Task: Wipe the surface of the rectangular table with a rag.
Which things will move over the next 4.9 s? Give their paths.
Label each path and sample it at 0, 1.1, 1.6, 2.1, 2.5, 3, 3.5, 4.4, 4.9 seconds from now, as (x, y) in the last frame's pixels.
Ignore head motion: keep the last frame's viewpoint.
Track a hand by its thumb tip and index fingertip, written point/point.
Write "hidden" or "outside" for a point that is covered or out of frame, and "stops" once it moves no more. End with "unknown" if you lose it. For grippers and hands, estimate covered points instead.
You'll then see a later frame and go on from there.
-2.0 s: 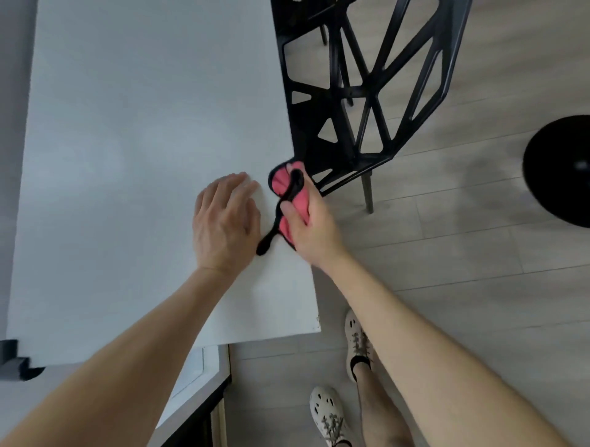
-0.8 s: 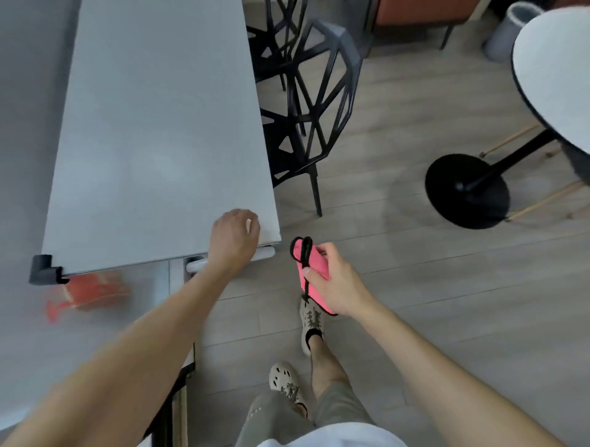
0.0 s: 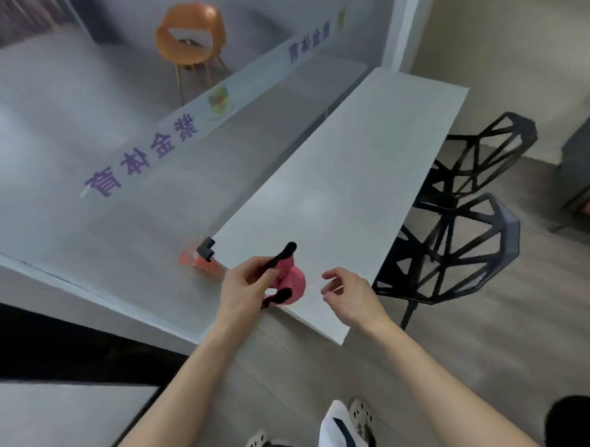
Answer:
pink rag with black trim: (287, 279) (220, 246) (271, 260) (266, 282) (235, 305) (243, 288) (240, 275) (229, 270) (232, 269)
left hand: (276, 270)/(285, 265) (189, 206)/(190, 203) (254, 263)/(215, 281) (248, 314)/(243, 297) (217, 311)/(221, 304) (228, 280)/(234, 287) (236, 265)/(230, 275) (233, 266)/(225, 269) (233, 267)/(224, 264)
right hand: (327, 292)/(322, 279) (249, 248)/(242, 245) (270, 235)/(275, 236) (274, 254)/(277, 255) (258, 247)/(261, 252) (253, 260)/(240, 244) stops

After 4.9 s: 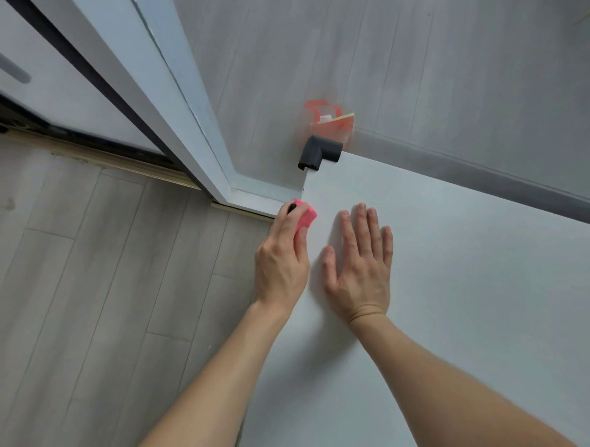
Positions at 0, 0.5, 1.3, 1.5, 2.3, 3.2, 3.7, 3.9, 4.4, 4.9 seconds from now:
pink rag with black trim: (301, 219) (310, 186) (308, 192) (296, 237) (307, 195) (267, 344) (277, 306) (286, 276) (290, 271) (285, 285)
left hand: (303, 221)/(303, 201) (307, 182)/(310, 168) (310, 190)/(312, 177) (301, 238)/(303, 220) (308, 194)/(309, 181) (272, 344)/(271, 322) (282, 304)/(286, 287) (288, 279)/(291, 263) (292, 275)/(296, 258) (289, 286)/(292, 271)
right hand: (334, 246)/(354, 210) (333, 246)/(354, 210) (332, 246)/(353, 209) (333, 245)/(354, 208) (333, 244)/(354, 207) (331, 243)/(346, 211) (304, 340)/(319, 300) stops

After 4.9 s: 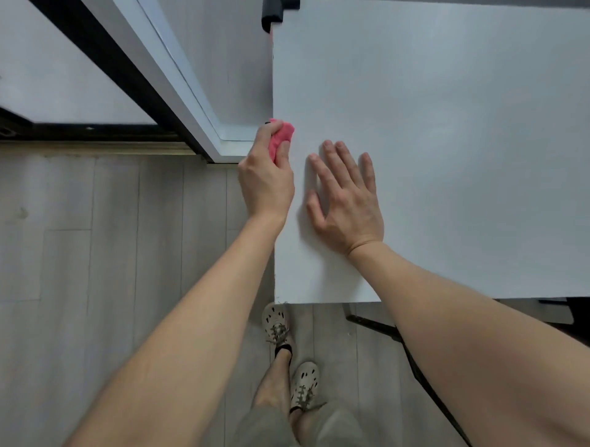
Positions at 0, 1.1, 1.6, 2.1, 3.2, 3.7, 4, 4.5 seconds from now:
pink rag with black trim: (279, 139) (275, 188) (276, 200) (276, 137) (234, 173) (289, 93) (287, 72) (271, 72)
left hand: (283, 137)/(282, 124) (283, 186)/(278, 169) (288, 198)/(284, 181) (285, 137)/(283, 124) (241, 158)/(230, 135) (305, 112)/(286, 66) (316, 102)/(317, 37) (264, 11)/(260, 7)
right hand: (315, 187)/(320, 148) (312, 189)/(317, 149) (313, 191)/(320, 152) (315, 194)/(321, 155) (317, 179)/(311, 176) (313, 98)/(310, 82) (314, 65)/(316, 67) (299, 93)/(302, 88)

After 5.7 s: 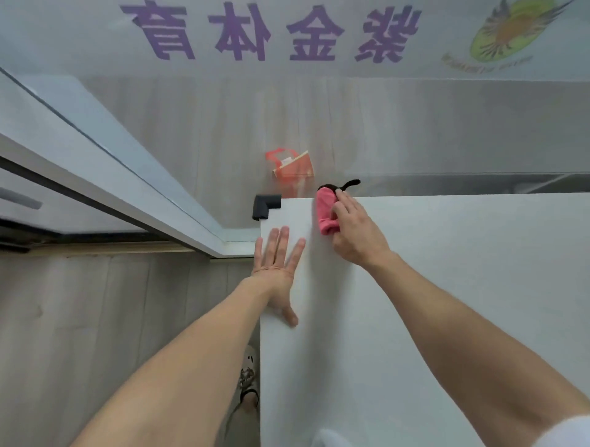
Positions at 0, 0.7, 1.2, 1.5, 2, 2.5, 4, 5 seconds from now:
pink rag with black trim: (328, 209) (321, 199) (339, 196) (330, 196) (315, 196) (327, 196) hidden (485, 188)
left hand: (298, 321)/(296, 234) (297, 324)/(296, 236) (298, 324)/(295, 237) (300, 324)/(293, 236) (300, 325)/(294, 237) (301, 326)/(294, 238) (299, 324)/(291, 235) (385, 307)/(396, 222)
right hand: (339, 232)/(336, 219) (323, 204)/(328, 204) (341, 195)/(342, 201) (313, 196)/(316, 202) (318, 196)/(319, 201) (331, 196)/(333, 202) (310, 203)/(308, 202) (489, 190)/(484, 199)

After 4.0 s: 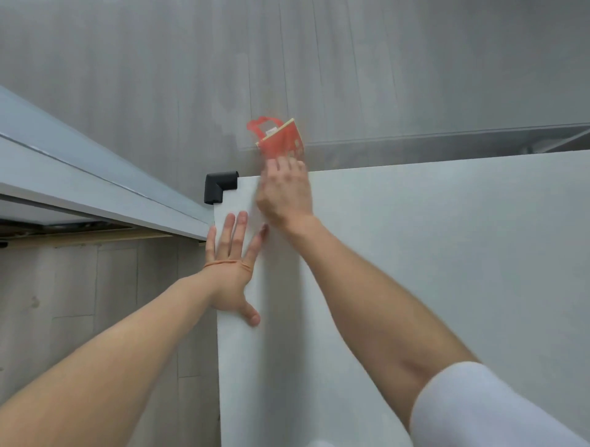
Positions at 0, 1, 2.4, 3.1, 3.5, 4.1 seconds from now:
pink rag with black trim: hidden (492, 149) (387, 165) (443, 161) (410, 165) (482, 181)
left hand: (263, 324)/(253, 221) (364, 300)/(379, 198) (367, 304)/(378, 199) (369, 304)/(379, 199) (366, 301)/(377, 197) (359, 289)/(380, 211)
right hand: (276, 180)/(275, 180) (498, 151)/(490, 163) (392, 166)/(388, 171) (449, 157)/(442, 162) (409, 170)/(408, 169) (496, 183)/(481, 182)

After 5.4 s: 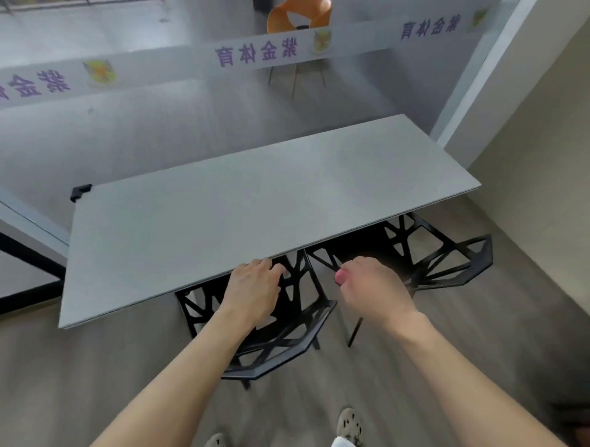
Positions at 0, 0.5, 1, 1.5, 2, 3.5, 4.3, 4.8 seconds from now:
pink rag with black trim: (343, 277) (350, 216) (319, 179) (271, 126) (256, 151) (253, 151) hidden hidden
left hand: (280, 282)/(280, 270) (283, 237)/(280, 230) (282, 201)/(276, 197) (270, 179)/(258, 171) (267, 182)/(257, 172) stops
right hand: (346, 281)/(342, 280) (351, 214)/(345, 216) (321, 178)/(318, 185) (273, 127)/(272, 131) (256, 150)/(259, 155) (256, 152)/(257, 155) (250, 152)/(251, 156) (243, 155)/(244, 157)

